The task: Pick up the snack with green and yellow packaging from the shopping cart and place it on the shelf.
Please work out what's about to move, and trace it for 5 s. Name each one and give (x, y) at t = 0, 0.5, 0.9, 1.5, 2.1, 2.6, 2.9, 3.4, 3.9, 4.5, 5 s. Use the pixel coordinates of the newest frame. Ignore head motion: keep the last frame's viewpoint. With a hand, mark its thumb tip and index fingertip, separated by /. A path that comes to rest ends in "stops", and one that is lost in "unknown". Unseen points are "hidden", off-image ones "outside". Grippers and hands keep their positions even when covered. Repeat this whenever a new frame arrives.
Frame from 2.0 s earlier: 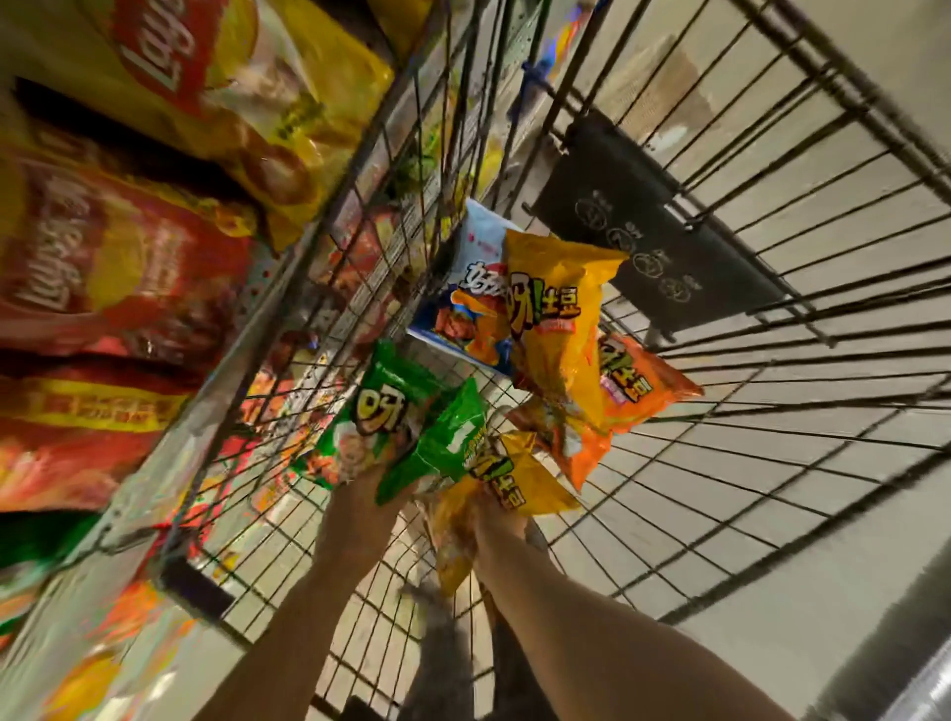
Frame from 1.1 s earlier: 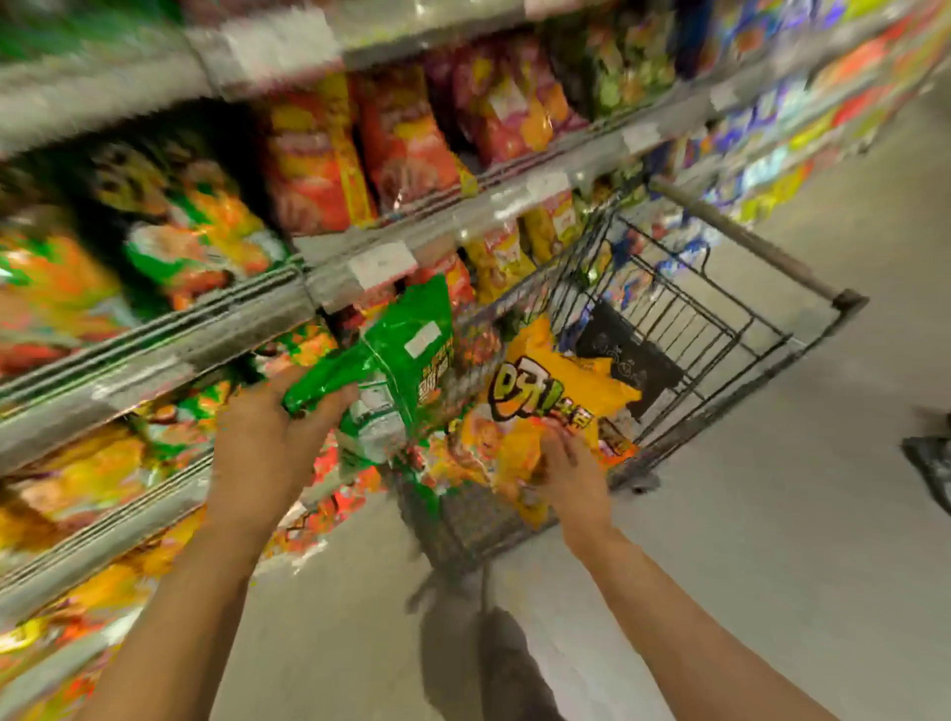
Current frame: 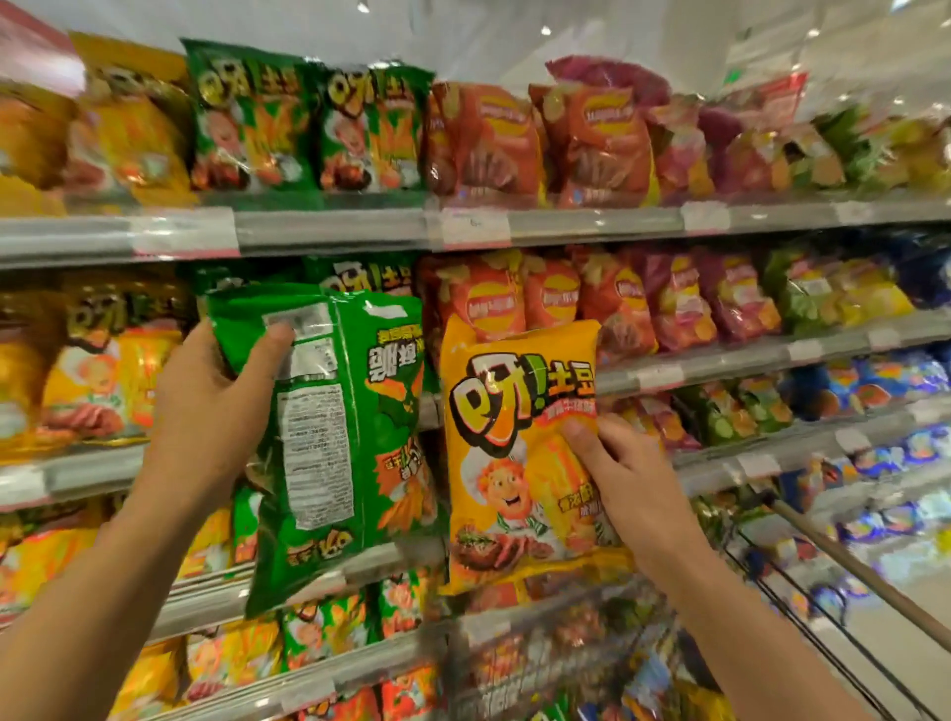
green potato snack bag: (339, 431) (153, 335) outside outside outside (182, 56) (220, 86) (260, 99) (249, 74) (246, 138) (254, 145)
yellow potato snack bag: (528, 453) (330, 268) (71, 147) (14, 109) outside stops
left hand: (279, 321)/(282, 328) (5, 150)/(23, 184) outside outside outside outside outside (194, 121)/(204, 67) (213, 153)/(220, 78) (195, 198)/(196, 152) (178, 189)/(156, 115)
right hand: (567, 417)/(565, 466) (370, 226)/(374, 273) (134, 79)/(165, 140) (86, 67)/(118, 116) (126, 70)/(134, 104) (301, 81)/(293, 80) (239, 108)/(260, 56) (283, 124)/(286, 84) (258, 133)/(273, 90) (244, 144)/(276, 94) (255, 151)/(278, 101)

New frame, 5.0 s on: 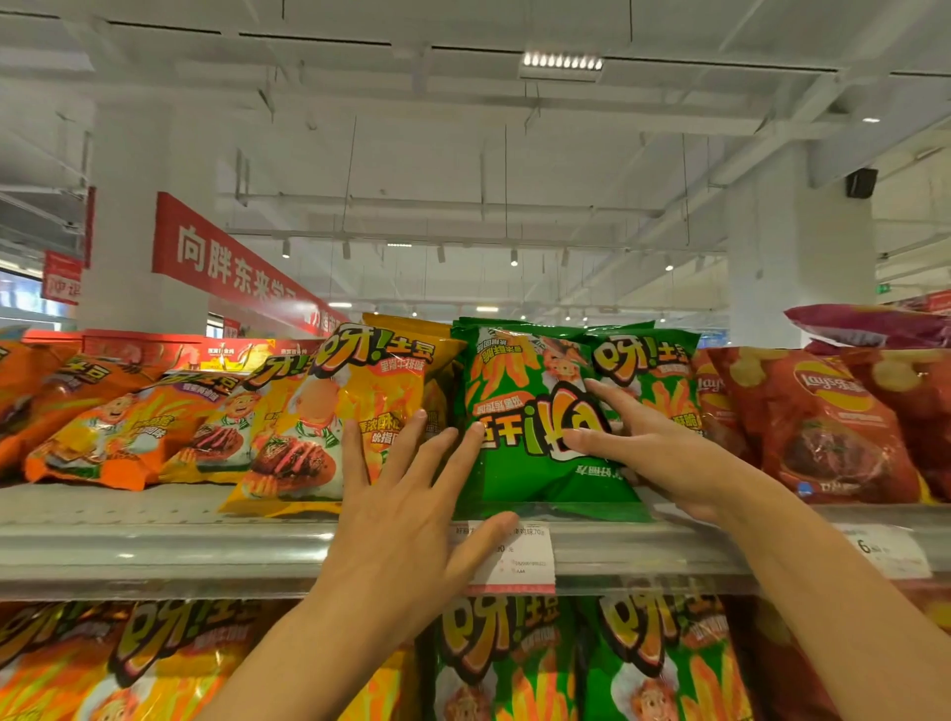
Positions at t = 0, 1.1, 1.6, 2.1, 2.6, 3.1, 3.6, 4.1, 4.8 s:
green potato snack bag: (547, 424) (585, 350) (541, 350) (602, 335) (535, 412) (535, 416) (517, 424) stops
left hand: (513, 510)/(478, 409) (559, 340)/(460, 203) (467, 319)/(447, 318) (544, 439)/(539, 442) (500, 511)/(480, 431) (525, 543)/(511, 449) (524, 540)/(501, 457) outside outside
right hand: (563, 439)/(574, 377) (655, 362)/(634, 261) (617, 402)/(619, 449) (633, 332)/(637, 322) (556, 429)/(577, 388) (562, 415)/(553, 398) (572, 451)/(589, 391) outside unknown

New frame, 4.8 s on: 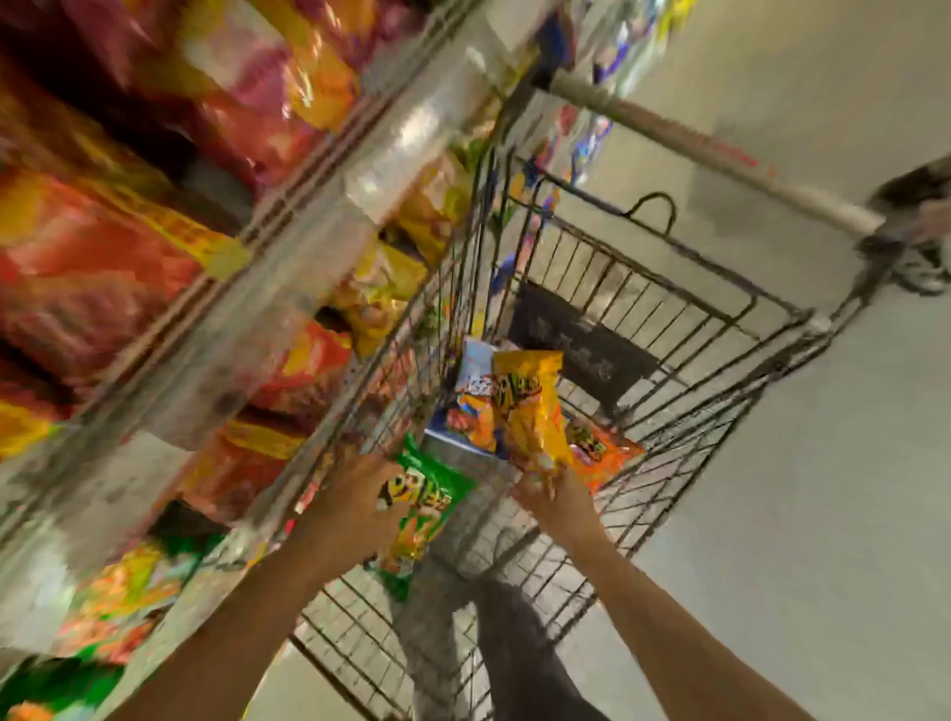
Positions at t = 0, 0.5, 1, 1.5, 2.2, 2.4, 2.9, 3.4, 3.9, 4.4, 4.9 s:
yellow potato snack bag: (532, 404) (526, 393) (523, 408) (525, 422) hidden hidden hidden hidden hidden hidden hidden
left hand: (407, 506)/(398, 479) (405, 518)/(384, 493) (427, 524)/(399, 513) (422, 521)/(396, 497) unknown
right hand: (524, 500)/(539, 477) (507, 428)/(556, 407) (506, 440)/(537, 423) (515, 467)/(539, 436) unknown

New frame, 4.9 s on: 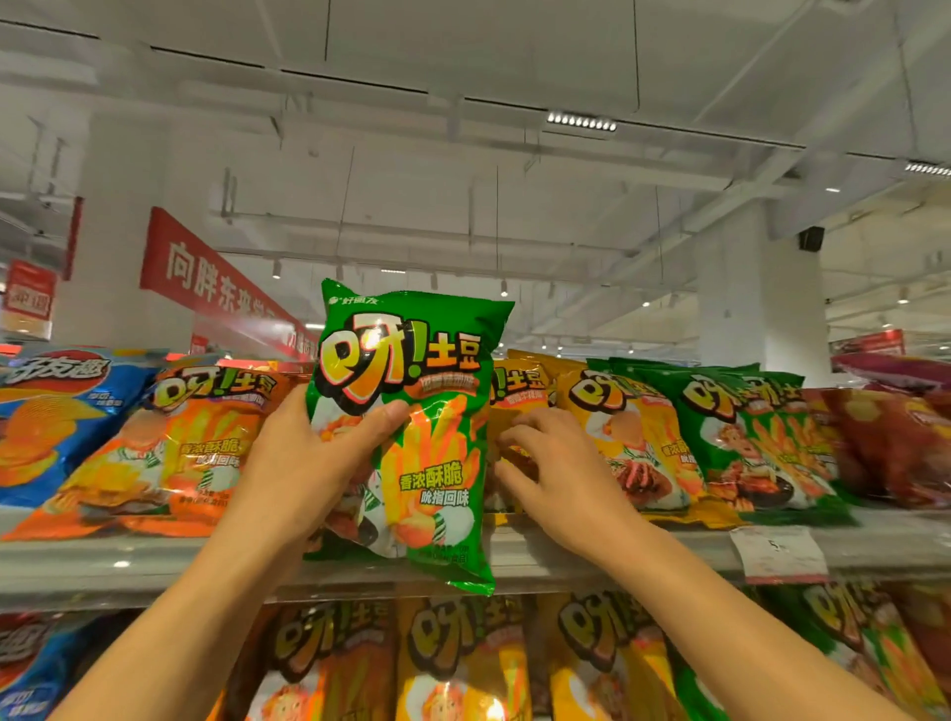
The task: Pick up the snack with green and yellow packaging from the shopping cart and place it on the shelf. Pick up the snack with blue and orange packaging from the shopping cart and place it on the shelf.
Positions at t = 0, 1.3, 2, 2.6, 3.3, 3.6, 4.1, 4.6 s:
green potato snack bag: (409, 428) (900, 404) (913, 425) (849, 443) stops
left hand: (408, 408)/(388, 389) (941, 377)/(874, 370) (916, 365)/(865, 385) (874, 412)/(838, 356) (894, 446)/(819, 404) (919, 454)/(853, 414) outside/(935, 458) outside
right hand: (498, 456)/(498, 430) outside outside (921, 475)/(893, 432) (944, 478)/(903, 432) outside/(922, 459) outside outside

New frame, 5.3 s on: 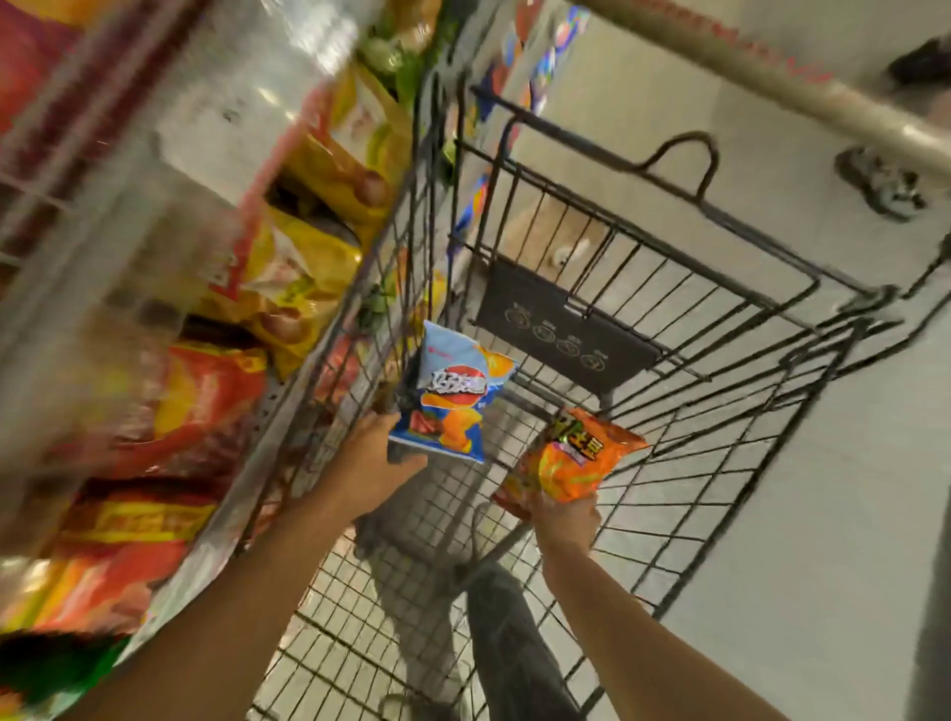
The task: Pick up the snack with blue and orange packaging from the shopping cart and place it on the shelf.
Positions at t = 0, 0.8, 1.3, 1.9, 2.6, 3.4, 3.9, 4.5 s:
blue chip bag: (450, 394) (466, 404) (467, 434) hidden hidden hidden hidden hidden
orange potato snack bag: (572, 461) (568, 453) (553, 463) outside hidden hidden hidden hidden
left hand: (422, 457)/(402, 419) (460, 425)/(443, 397) (462, 463)/(415, 409) unknown
right hand: (529, 485)/(575, 493) (508, 457)/(539, 469) (505, 486)/(549, 493) outside unknown

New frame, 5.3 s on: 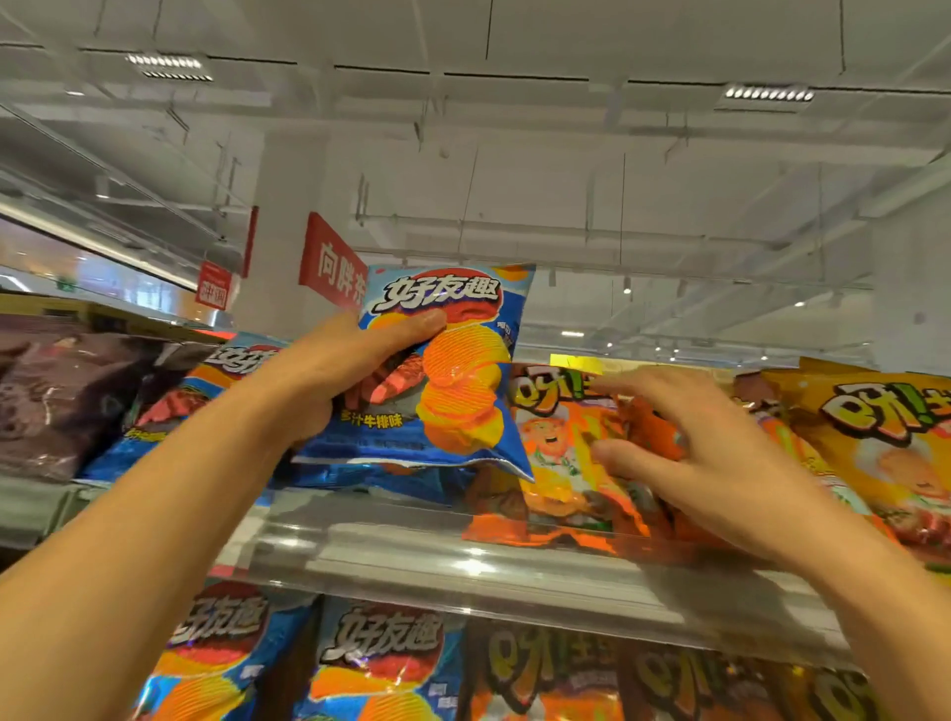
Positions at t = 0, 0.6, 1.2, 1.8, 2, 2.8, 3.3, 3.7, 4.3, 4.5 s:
blue chip bag: (431, 372) (380, 421) (361, 435) (355, 430) (355, 430) (368, 421) (376, 426) stops
orange potato snack bag: (568, 453) (568, 453) (568, 453) (568, 453) (568, 453) (568, 453) (534, 456) (541, 437) (563, 457) (564, 452)
left hand: (446, 317)/(432, 337) (403, 382)/(367, 363) (343, 514)/(347, 451) (190, 426)/(196, 377) (211, 438)/(214, 385) (430, 550)/(439, 494) (431, 542)/(437, 523) (559, 563)/(561, 474) (605, 568)/(586, 475) (594, 576)/(567, 506)
right hand: (584, 450)/(577, 387) (430, 450)/(434, 393) (336, 408)/(344, 365) (281, 421)/(313, 367) (278, 428)/(317, 376) (433, 394)/(422, 365) (496, 424)/(507, 368) (551, 486)/(566, 422) (530, 391)/(536, 379) (592, 385)/(596, 365)

